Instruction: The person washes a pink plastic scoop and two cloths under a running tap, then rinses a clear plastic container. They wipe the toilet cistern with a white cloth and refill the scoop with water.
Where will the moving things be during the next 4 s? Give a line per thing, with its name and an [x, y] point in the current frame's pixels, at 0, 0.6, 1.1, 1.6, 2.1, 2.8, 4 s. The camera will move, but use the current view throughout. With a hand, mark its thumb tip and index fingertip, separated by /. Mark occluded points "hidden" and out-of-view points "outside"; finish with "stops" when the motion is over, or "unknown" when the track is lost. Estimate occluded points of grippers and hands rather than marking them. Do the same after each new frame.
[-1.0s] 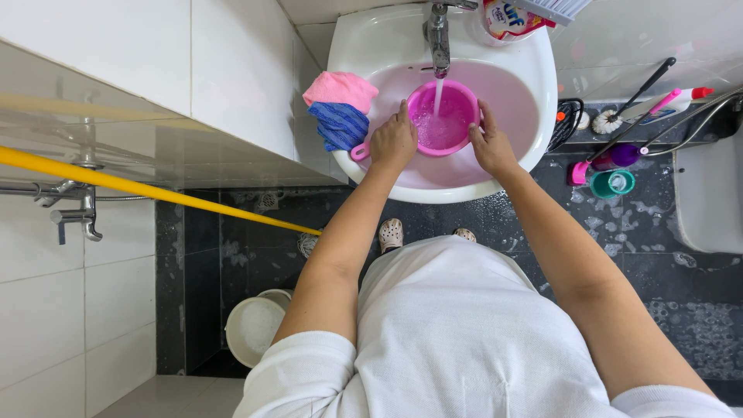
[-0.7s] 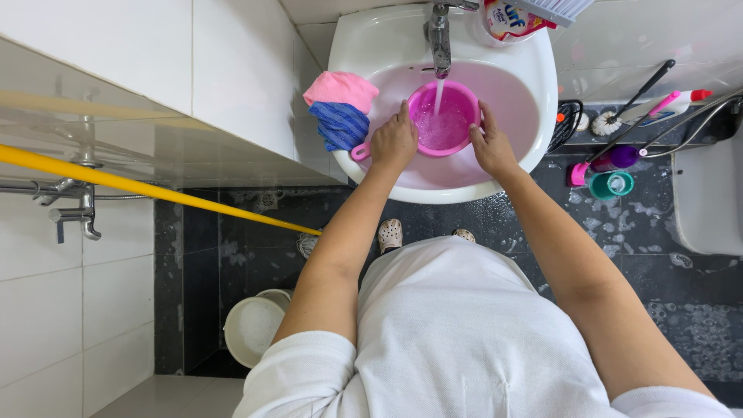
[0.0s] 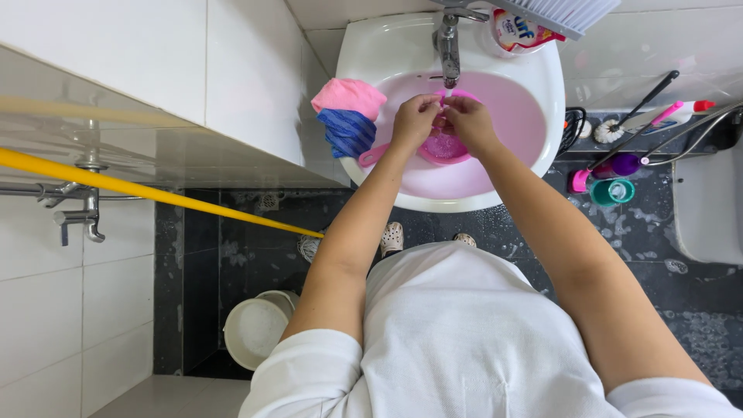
chrome tap lever: [466, 14] [443, 42] [441, 36] [451, 21] [451, 21] [451, 21] [426, 30]
left hand: [438, 107]/[442, 100] [441, 112]/[444, 109] [434, 116]/[442, 112] [435, 120]/[437, 112] [423, 123]/[423, 103] [424, 125]/[422, 106] [421, 146]/[404, 123]
right hand: [445, 108]/[442, 101] [454, 65]/[452, 64] [444, 72]/[440, 55] [452, 105]/[451, 100] [466, 110]/[464, 103] [468, 117]/[462, 106] [442, 46]/[439, 32]

